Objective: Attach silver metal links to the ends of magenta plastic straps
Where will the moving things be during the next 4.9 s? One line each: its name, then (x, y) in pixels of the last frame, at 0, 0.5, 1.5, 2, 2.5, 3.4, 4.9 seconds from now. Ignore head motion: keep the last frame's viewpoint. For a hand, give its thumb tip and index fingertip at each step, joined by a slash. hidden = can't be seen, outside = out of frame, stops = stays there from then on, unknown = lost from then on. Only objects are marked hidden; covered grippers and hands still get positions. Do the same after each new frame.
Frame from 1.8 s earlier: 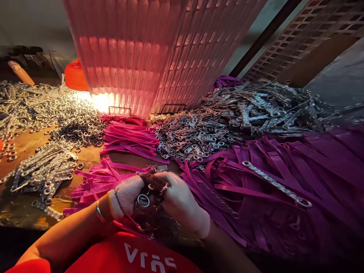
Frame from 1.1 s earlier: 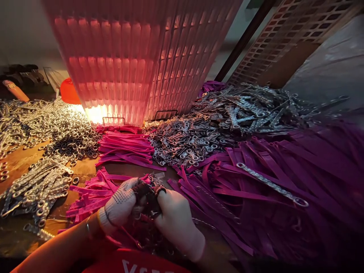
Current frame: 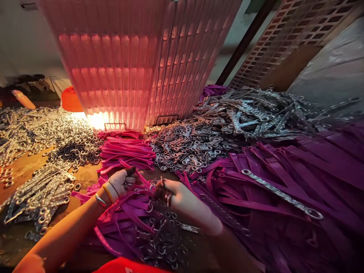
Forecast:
silver metal link: (154, 194) (149, 196) (154, 195) (152, 202) (154, 211) hidden hidden
magenta plastic strap: (139, 177) (126, 226) (126, 238) (128, 238) (120, 215) hidden hidden
left hand: (134, 169)/(136, 174) (129, 168)/(128, 173) unknown
right hand: (158, 191)/(158, 199) (147, 202)/(141, 203) (162, 202)/(153, 199) (161, 207)/(159, 213) (169, 221)/(164, 225) (158, 192)/(146, 181) (159, 175)/(153, 172)

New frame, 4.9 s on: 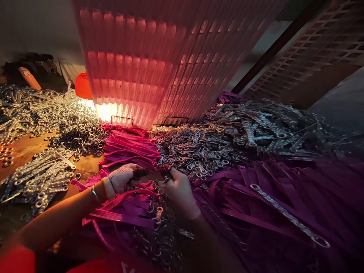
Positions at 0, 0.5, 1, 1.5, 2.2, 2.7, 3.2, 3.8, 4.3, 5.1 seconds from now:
silver metal link: (160, 211) (158, 212) (160, 211) (160, 220) (160, 220) (160, 220) hidden hidden hidden hidden
magenta plastic strap: hidden hidden hidden hidden (129, 159) (134, 160) (123, 201) (114, 238) (115, 238) (131, 210)
left hand: (150, 172)/(145, 177) (131, 162)/(137, 158) (131, 180)/(132, 182) unknown
right hand: (164, 175)/(157, 171) (155, 179)/(149, 177) (150, 180)/(146, 179) (149, 177)/(145, 172) (140, 161)/(141, 166) (143, 160)/(142, 163) (142, 223)/(131, 215) (150, 207)/(144, 205) (155, 209)/(149, 207) (173, 183)/(168, 180)

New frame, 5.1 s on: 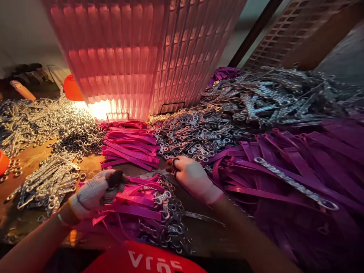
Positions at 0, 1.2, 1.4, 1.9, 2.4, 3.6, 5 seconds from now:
silver metal link: (169, 168) (146, 193) (142, 204) (165, 204) (164, 204) (153, 185) hidden
magenta plastic strap: hidden hidden hidden (132, 156) (132, 162) (126, 219) (140, 196)
left hand: (123, 174)/(127, 182) (146, 197)/(145, 197) (143, 190)/(141, 196) (152, 173)/(150, 169) (149, 171)/(146, 170) (145, 194)/(149, 200) (139, 170)/(147, 177)
right hand: (175, 170)/(170, 168) (154, 201)/(141, 190) (154, 206)/(151, 204) (172, 180)/(168, 186) (167, 185)/(155, 175) (161, 197)/(156, 196) (166, 159)/(164, 159)

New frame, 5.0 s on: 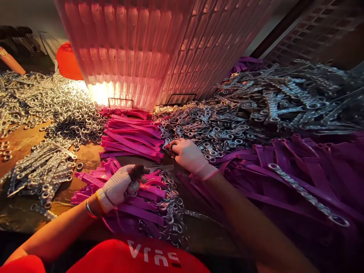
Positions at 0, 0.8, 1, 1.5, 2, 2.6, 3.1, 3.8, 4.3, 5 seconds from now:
silver metal link: (168, 146) (153, 178) (147, 187) (136, 185) (142, 169) (149, 178) (155, 189) (161, 184) hidden hidden
magenta plastic strap: hidden hidden hidden hidden (121, 149) (126, 186) (116, 229) (128, 218) (146, 192) hidden
silver metal link: hidden hidden hidden hidden hidden hidden hidden hidden (179, 143) (167, 154)
left hand: (144, 166)/(150, 174) (146, 177)/(144, 186) (145, 182)/(146, 190) (133, 177)/(132, 180) (108, 125)/(106, 126) (129, 164)/(126, 171) (152, 199)/(152, 202) (146, 195)/(147, 203) (134, 171)/(145, 180) (151, 194)/(154, 167)
right hand: (171, 154)/(167, 154) (154, 179)/(148, 169) (155, 184)/(148, 178) (146, 180)/(143, 183) (141, 173)/(137, 172) (154, 181)/(143, 176) (167, 195)/(157, 192) (159, 200)/(157, 198) (184, 145)/(181, 143) (173, 157)/(163, 148)

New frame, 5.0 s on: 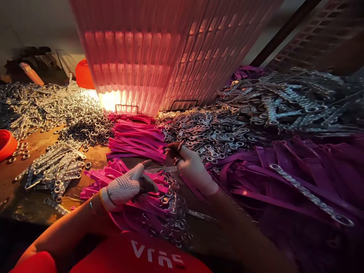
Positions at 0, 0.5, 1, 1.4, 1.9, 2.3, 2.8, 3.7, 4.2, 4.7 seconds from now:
silver metal link: (169, 154) (165, 192) (162, 194) (160, 193) (172, 187) (160, 175) (144, 191) (154, 179) (153, 189) (167, 195)
magenta plastic strap: hidden hidden hidden hidden hidden (133, 190) (123, 216) (126, 209) (122, 213) (146, 191)
left hand: (153, 186)/(156, 164) (162, 189)/(163, 183) (162, 188)/(156, 196) (158, 184)/(155, 187) unknown
right hand: (174, 156)/(165, 148) (163, 184)/(157, 169) (167, 193)/(158, 189) (165, 193)/(163, 193) (178, 177)/(170, 176) (166, 181)/(159, 179) (155, 190)/(147, 187) (166, 192)/(156, 187) (158, 197)/(157, 199) (183, 142)/(177, 143)

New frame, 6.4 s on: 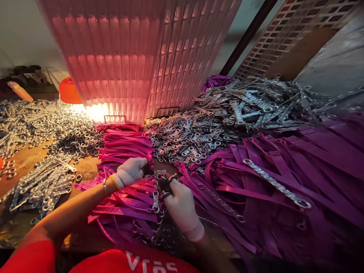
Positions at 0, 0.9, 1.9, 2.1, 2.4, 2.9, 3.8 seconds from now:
silver metal link: (156, 197) (148, 189) (152, 197) (160, 203) hidden hidden hidden
magenta plastic strap: hidden (113, 229) (128, 186) (130, 186) hidden hidden hidden
silver metal link: hidden hidden hidden hidden (169, 150) (167, 150) (136, 184)
right hand: (164, 186)/(161, 190) (151, 193)/(148, 195) (159, 203)/(156, 203) unknown

